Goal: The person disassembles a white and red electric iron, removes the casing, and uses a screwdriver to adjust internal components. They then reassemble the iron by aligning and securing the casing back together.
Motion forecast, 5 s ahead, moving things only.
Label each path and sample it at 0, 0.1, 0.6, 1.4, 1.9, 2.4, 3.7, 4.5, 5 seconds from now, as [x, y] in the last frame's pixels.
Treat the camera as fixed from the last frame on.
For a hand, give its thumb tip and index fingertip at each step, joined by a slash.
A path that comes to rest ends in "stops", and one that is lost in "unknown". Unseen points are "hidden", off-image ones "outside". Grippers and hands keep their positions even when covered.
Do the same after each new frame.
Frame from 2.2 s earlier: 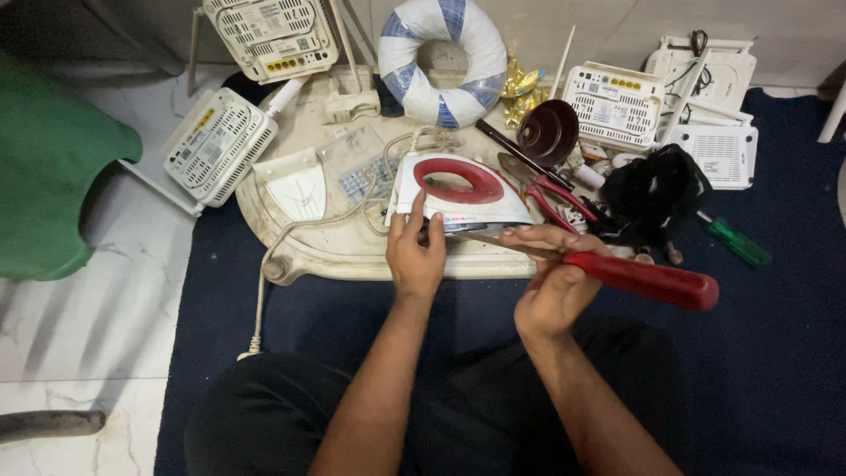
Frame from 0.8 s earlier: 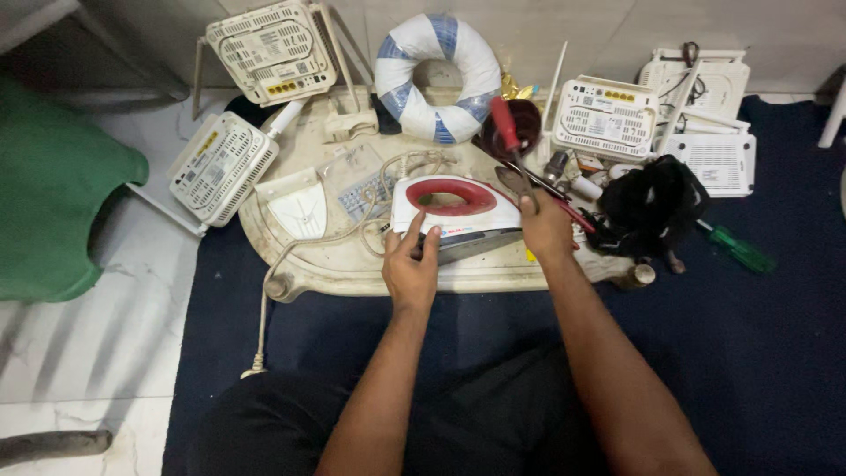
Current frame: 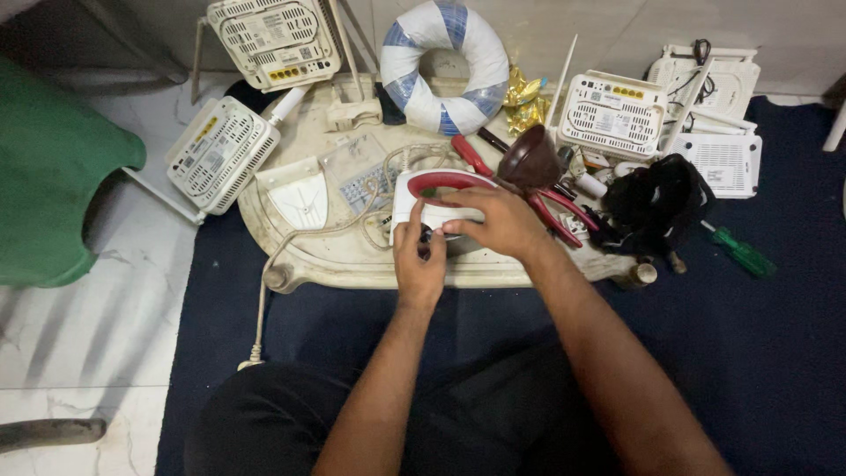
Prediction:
white and red electric iron: [449, 209] [451, 206] [454, 213] [460, 212] [450, 215] [446, 223] [448, 229] [447, 229] [452, 221]
left hand: [440, 233]/[420, 200] [441, 233]/[417, 198] [444, 238]/[403, 198] [444, 235]/[419, 205] [449, 233]/[456, 201] [456, 235]/[463, 201] [462, 220]/[464, 198] [470, 215]/[464, 196] [471, 218]/[463, 199]
right hand: [446, 230]/[444, 197] [447, 224]/[446, 195] [476, 225]/[474, 200] [496, 222]/[497, 189] [499, 227]/[488, 192] [476, 218]/[504, 187] [480, 222]/[491, 200] [446, 269]/[482, 199] [480, 268]/[477, 219]

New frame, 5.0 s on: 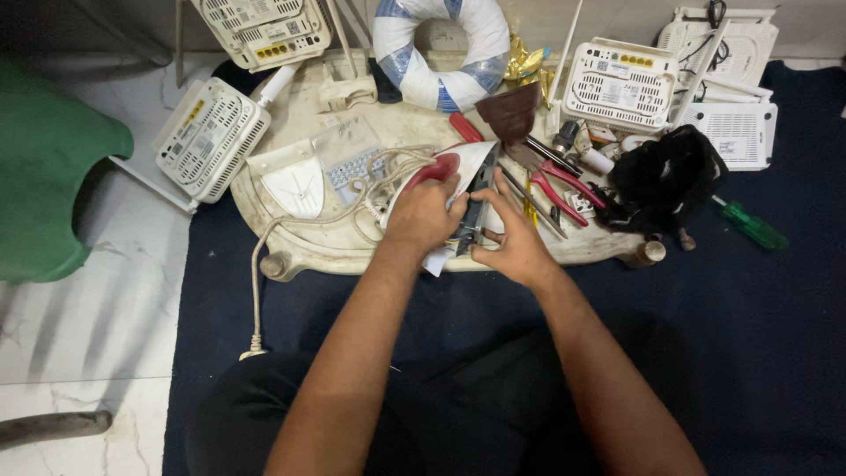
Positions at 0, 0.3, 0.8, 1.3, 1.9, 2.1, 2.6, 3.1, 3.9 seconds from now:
left hand: [465, 199]/[457, 178] [465, 198]/[454, 175] [464, 202]/[457, 169] [459, 196]/[450, 167] [463, 196]/[452, 166] [462, 195]/[453, 167] [458, 194]/[448, 166] [462, 198]/[446, 169] [477, 204]/[443, 158]
right hand: [475, 251]/[471, 200] [479, 252]/[474, 204] [480, 253]/[490, 172] [486, 252]/[492, 178] [485, 249]/[492, 181] [484, 248]/[492, 180] [486, 246]/[492, 183] [486, 246]/[491, 185] [461, 237]/[472, 178]

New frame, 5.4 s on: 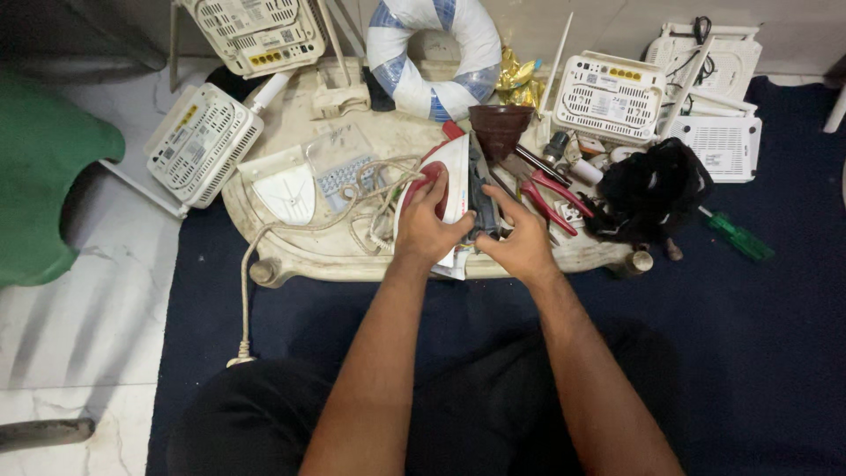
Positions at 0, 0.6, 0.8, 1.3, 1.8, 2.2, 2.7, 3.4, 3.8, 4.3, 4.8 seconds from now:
white and red electric iron: [440, 202] [445, 200] [443, 203] [439, 199] [460, 222] [457, 271] [452, 282] [475, 284] stops
left hand: [471, 218]/[440, 168] [477, 213]/[440, 166] [477, 212]/[439, 167] [463, 227]/[429, 177] [484, 281]/[465, 203] [497, 248]/[460, 182] [490, 263]/[453, 212] [476, 249]/[460, 226] [482, 250]/[474, 225] [481, 252]/[486, 235] [486, 253]/[481, 237]
right hand: [479, 234]/[487, 185] [481, 237]/[484, 186] [473, 237]/[479, 186] [465, 251]/[478, 176] [517, 171]/[511, 146] [480, 215]/[469, 185] [484, 230]/[465, 205] [524, 224]/[492, 202] [535, 226]/[498, 205] [530, 229]/[495, 208] [527, 232]/[495, 210]

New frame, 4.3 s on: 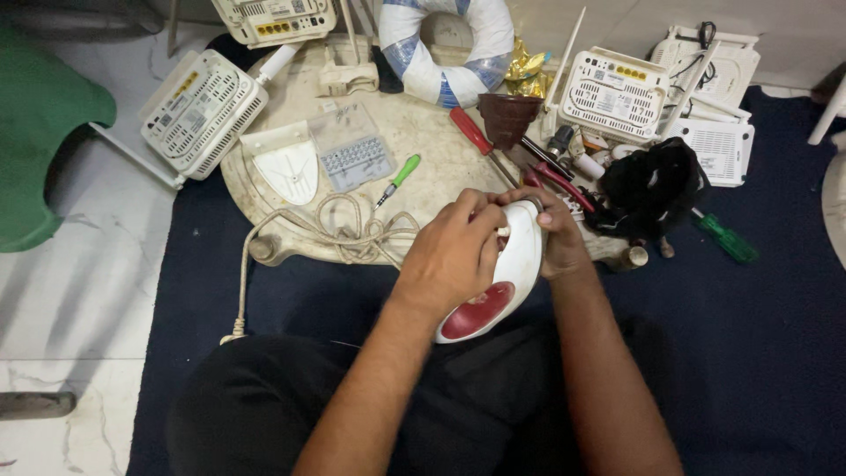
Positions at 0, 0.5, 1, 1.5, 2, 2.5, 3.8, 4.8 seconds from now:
left hand: [496, 236]/[502, 220] [500, 238]/[496, 222] [495, 224]/[487, 202] [486, 198]/[485, 189] [490, 195]/[487, 190] [488, 194]/[486, 187] [515, 216]/[510, 197] [527, 232]/[497, 199]
right hand: [541, 217]/[506, 196] [537, 221]/[505, 198] [531, 206]/[511, 180] [528, 224]/[519, 202] [517, 221]/[511, 202] [540, 211]/[530, 191] [528, 185]/[522, 170] [537, 187]/[514, 184]

